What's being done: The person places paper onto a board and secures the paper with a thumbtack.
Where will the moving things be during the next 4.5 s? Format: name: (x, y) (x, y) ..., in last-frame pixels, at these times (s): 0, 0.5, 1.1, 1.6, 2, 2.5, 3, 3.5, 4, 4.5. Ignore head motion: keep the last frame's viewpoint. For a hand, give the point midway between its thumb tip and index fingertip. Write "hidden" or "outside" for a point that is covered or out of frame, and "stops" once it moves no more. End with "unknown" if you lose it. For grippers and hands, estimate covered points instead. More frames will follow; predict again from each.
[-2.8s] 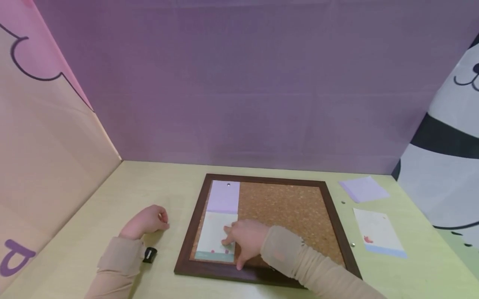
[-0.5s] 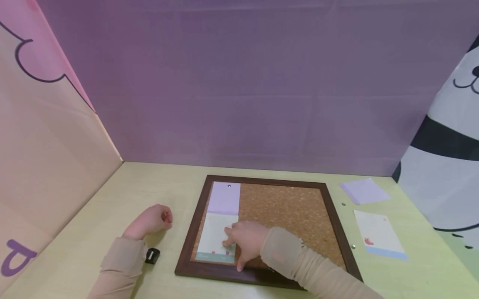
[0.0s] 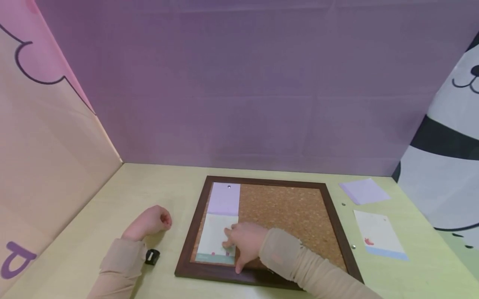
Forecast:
small metal thumbtack: (170, 224) (170, 224) (172, 221) (178, 217) (187, 216) (200, 217) (216, 217) (218, 219) (218, 218) (224, 219)
left hand: (169, 227) (167, 228) (173, 222) (180, 217) (188, 217) (202, 217) (218, 217) (220, 218) (219, 217) (224, 219)

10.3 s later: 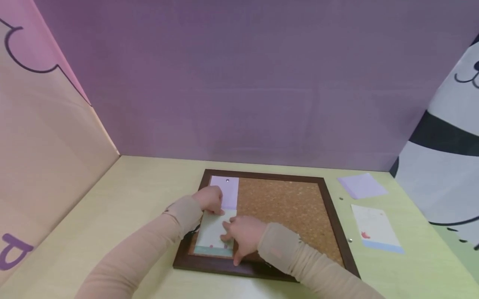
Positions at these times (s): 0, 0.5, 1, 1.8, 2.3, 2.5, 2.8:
left hand: (222, 211) (223, 210) (231, 205) stops
right hand: (227, 252) (228, 252) (228, 252) (231, 252) (240, 243) (248, 234) (266, 217)

